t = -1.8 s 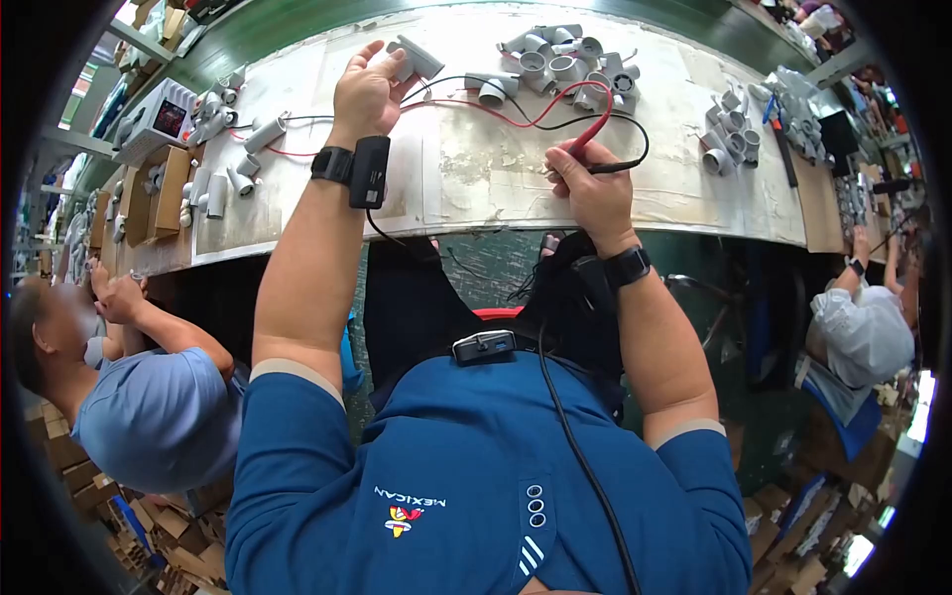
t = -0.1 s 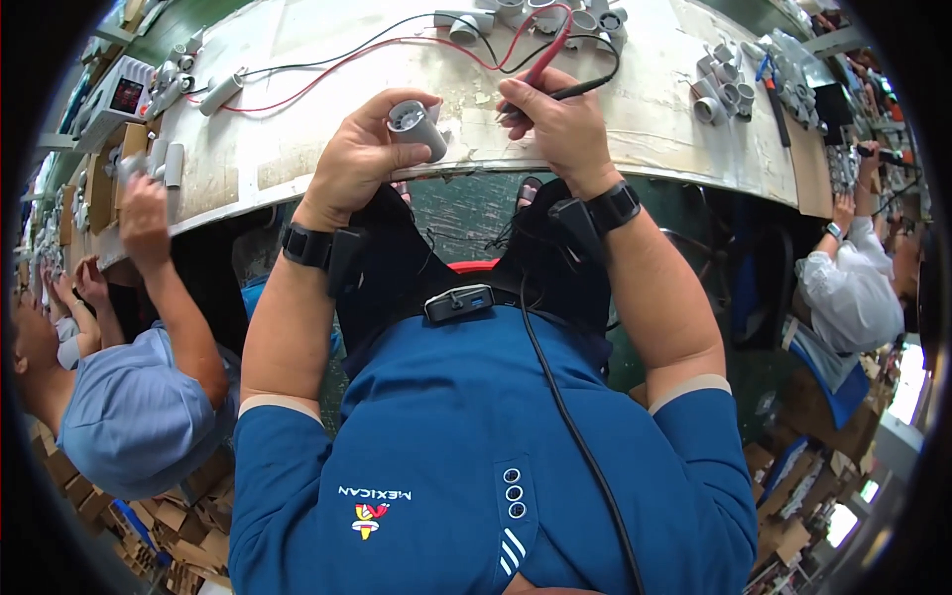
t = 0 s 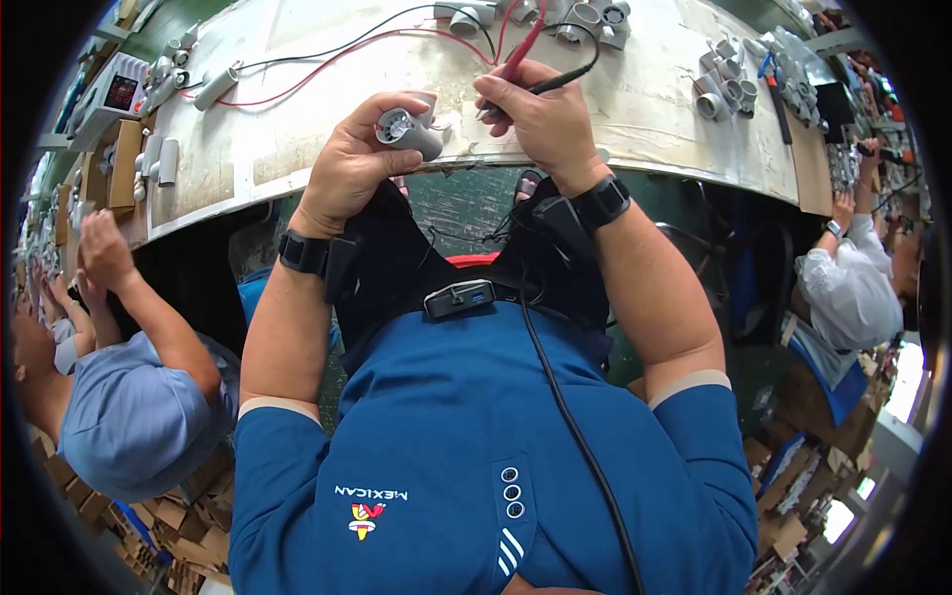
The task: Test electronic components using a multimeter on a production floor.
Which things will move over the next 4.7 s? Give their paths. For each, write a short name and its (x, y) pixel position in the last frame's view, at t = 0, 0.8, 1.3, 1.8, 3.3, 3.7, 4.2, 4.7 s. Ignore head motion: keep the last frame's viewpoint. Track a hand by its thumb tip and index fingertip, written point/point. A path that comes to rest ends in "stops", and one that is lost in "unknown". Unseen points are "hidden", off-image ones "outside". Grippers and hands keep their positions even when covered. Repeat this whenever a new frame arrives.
red and black test probes: (515, 77) (478, 88) (479, 89) (479, 93) (536, 86) (547, 84) (548, 88) (524, 76)
gray tubular wired component: (408, 134) (406, 131) (407, 130) (402, 129) (187, 142) stops
gray tubular wired component: (464, 15) (464, 15) (464, 15) (464, 15) (469, 29) outside (365, 11) (379, 137)
left hand: (423, 155)/(425, 102) (422, 157)/(425, 104) (423, 154)/(425, 103) (418, 155)/(422, 104) (495, 7)/(462, 5) outside/(429, 10) outside (360, 127)/(365, 118)
right hand: (481, 79)/(480, 86) (444, 98)/(452, 97) (444, 100)/(453, 96) (441, 101)/(448, 99) (508, 89)/(509, 95) (512, 85)/(512, 92) (514, 88)/(513, 91) (490, 75)/(487, 83)

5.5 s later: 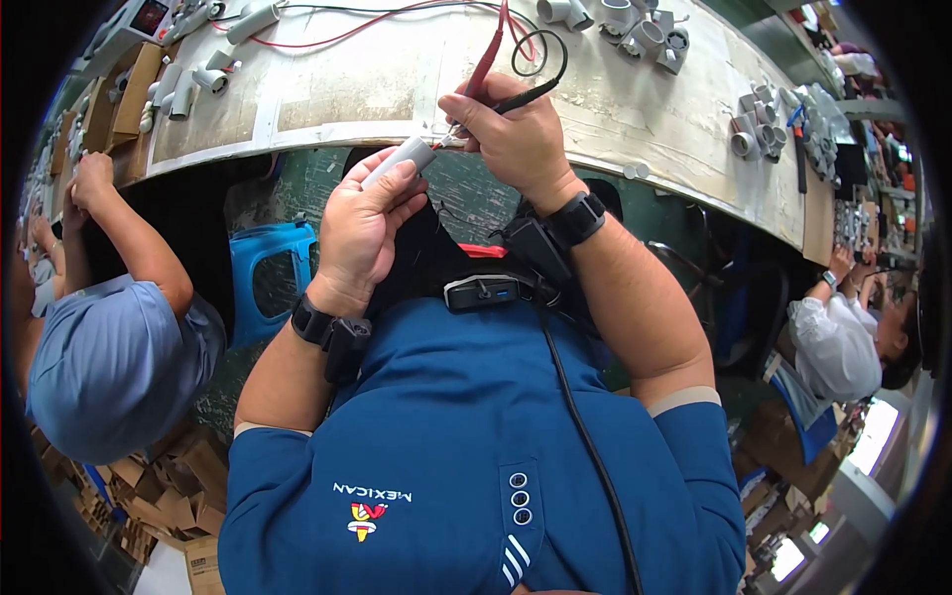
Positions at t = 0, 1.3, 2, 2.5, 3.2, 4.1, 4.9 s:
red and black test probes: (482, 94) (475, 97) (481, 100) (589, 80) (609, 89) (619, 83) (542, 81)
gray tubular wired component: (399, 164) (400, 158) (402, 157) (254, 87) (246, 60) stops
gray tubular wired component: (562, 10) (562, 10) (562, 10) (562, 10) hidden (482, 70) (473, 82)
left hand: (403, 163)/(404, 151) (396, 154)/(407, 150) (408, 153)/(409, 149) (247, 81)/(249, 82) (538, 13)/(557, 12) (476, 92)/(482, 53) (487, 102)/(466, 62)
right hand: (444, 101)/(449, 105) (436, 111)/(447, 107) (444, 109)/(453, 105) (553, 75)/(552, 82) (575, 90)/(581, 93) (580, 73)/(570, 78) (510, 79)/(518, 79)

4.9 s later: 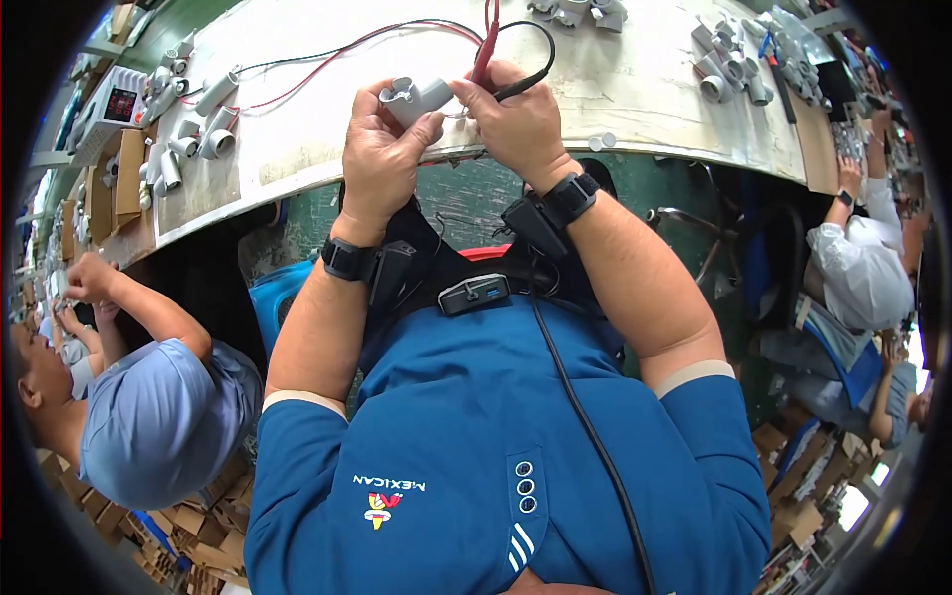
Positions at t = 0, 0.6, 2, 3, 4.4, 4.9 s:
red and black test probes: (485, 80) (487, 79) (514, 81) (544, 74) (508, 79) (505, 85)
gray tubular wired component: (416, 101) (411, 101) (400, 87) (308, 82) stops
gray tubular wired component: hidden hidden outside outside (429, 89) (421, 95)
left hand: (436, 115)/(409, 83) (435, 110)/(408, 83) (413, 98)/(372, 70) outside (457, 97)/(427, 66) (446, 94)/(420, 72)
right hand: (453, 87)/(463, 84) (454, 86)/(466, 86) (480, 78)/(482, 84) (512, 70)/(508, 78) (475, 79)/(482, 83) (472, 83)/(483, 84)

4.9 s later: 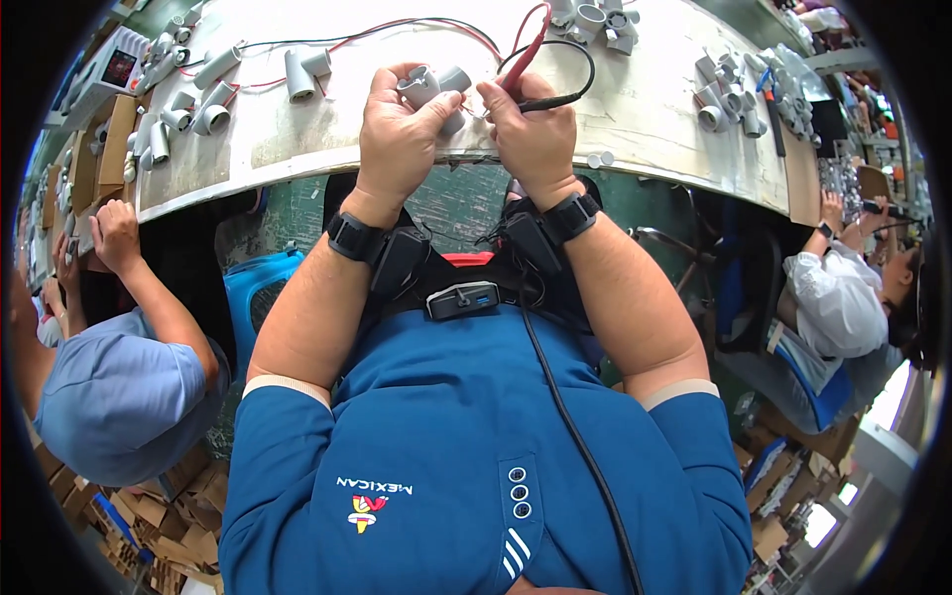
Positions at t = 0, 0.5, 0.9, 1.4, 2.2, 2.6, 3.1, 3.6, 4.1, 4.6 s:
red and black test probes: (512, 92) (512, 90) (516, 93) (535, 89) (588, 96) (586, 98) (533, 85) (448, 108) (429, 118) (430, 112)
gray tubular wired component: (434, 92) (432, 91) (431, 88) (444, 71) (257, 87) stops
gray tubular wired component: hidden hidden hidden hidden (553, 5) outside (444, 197) (420, 208) (418, 215) (419, 219)
left hand: (454, 95)/(430, 69) (453, 93)/(430, 68) (457, 93)/(432, 67) (451, 80)/(425, 30) (558, 11)/(533, 2) outside (425, 152)/(453, 155) (409, 171)/(434, 176) (411, 172)/(435, 179) (418, 167)/(439, 179)
right hand: (480, 86)/(490, 89) (480, 86)/(490, 89) (485, 87)/(491, 91) (499, 81)/(502, 89) (561, 93)/(561, 98) (560, 93)/(560, 99) (507, 79)/(500, 86) (418, 123)/(422, 123) (402, 136)/(411, 131) (403, 132)/(411, 130)

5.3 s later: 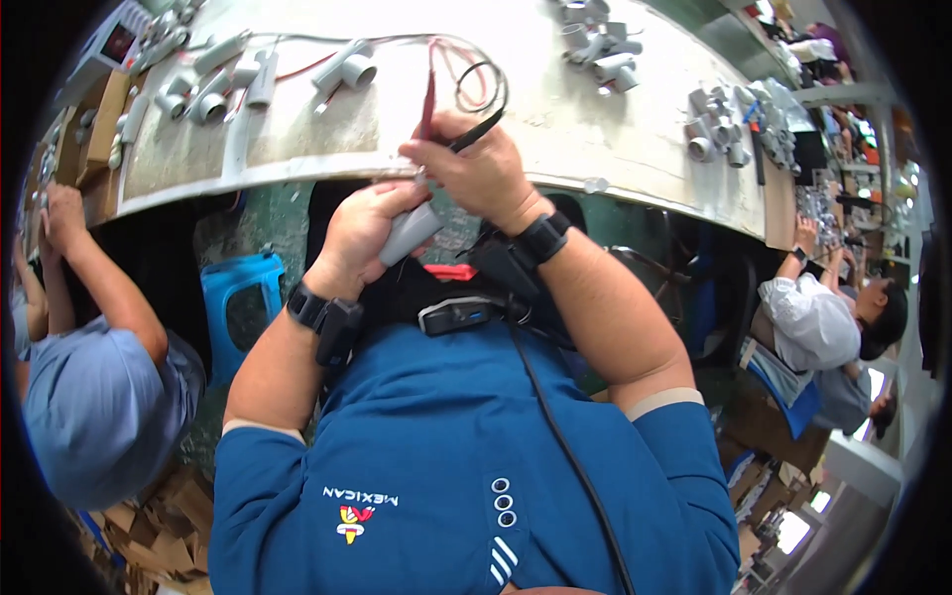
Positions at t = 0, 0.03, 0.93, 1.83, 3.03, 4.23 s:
red and black test probes: (433, 134) (433, 133) (424, 131) (578, 117) (589, 127) (455, 128)
gray tubular wired component: (411, 234) (410, 233) (393, 227) (279, 53) hidden hidden
gray tubular wired component: hidden hidden hidden hidden (497, 122) (418, 220)
left hand: (427, 179)/(439, 192) (424, 180)/(437, 194) (400, 179)/(416, 192) (326, 56)/(310, 26) (449, 94)/(467, 93) (406, 175)/(431, 182)
right hand: (406, 151)/(417, 145) (407, 150)/(418, 145) (401, 152)/(413, 144) (551, 108)/(544, 111) (558, 123)/(553, 125) (424, 139)/(432, 132)

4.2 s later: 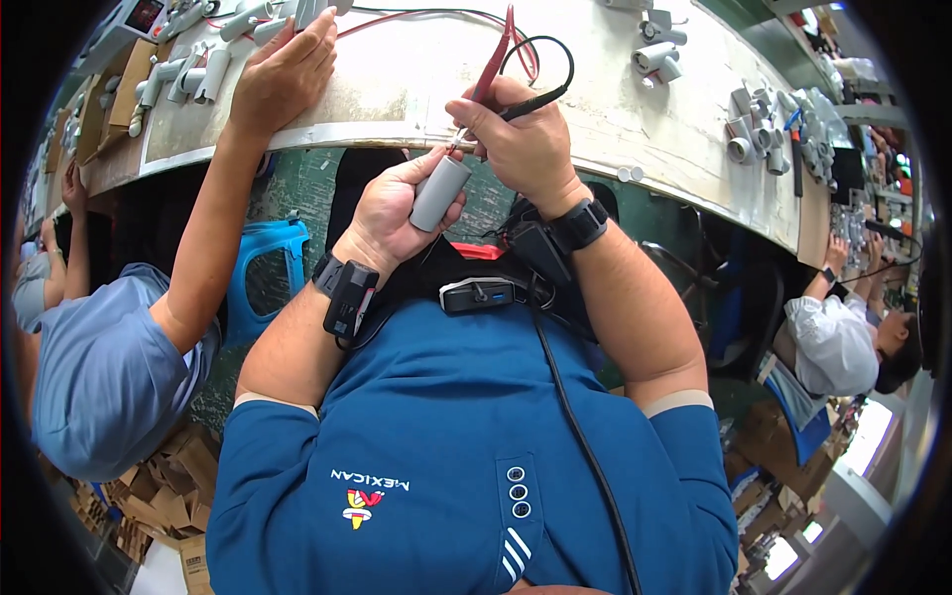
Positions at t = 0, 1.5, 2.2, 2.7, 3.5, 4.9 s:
red and black test probes: (485, 101) (494, 112) (484, 98) (611, 96) (625, 98) (565, 93)
gray tubular wired component: (440, 193) (446, 197) (428, 208) (300, 27) (271, 71) (271, 71)
gray tubular wired component: hidden outside outside outside outside (485, 116)
left hand: (432, 147)/(457, 156) (440, 150)/(464, 157) (427, 161)/(441, 167) (323, 13)/outside outside (506, 80)/(464, 80)
right hand: (451, 110)/(461, 105) (457, 115)/(464, 112) (460, 104)/(464, 107) (584, 89)/(581, 97) (599, 86)/(594, 93) (536, 84)/(535, 90)

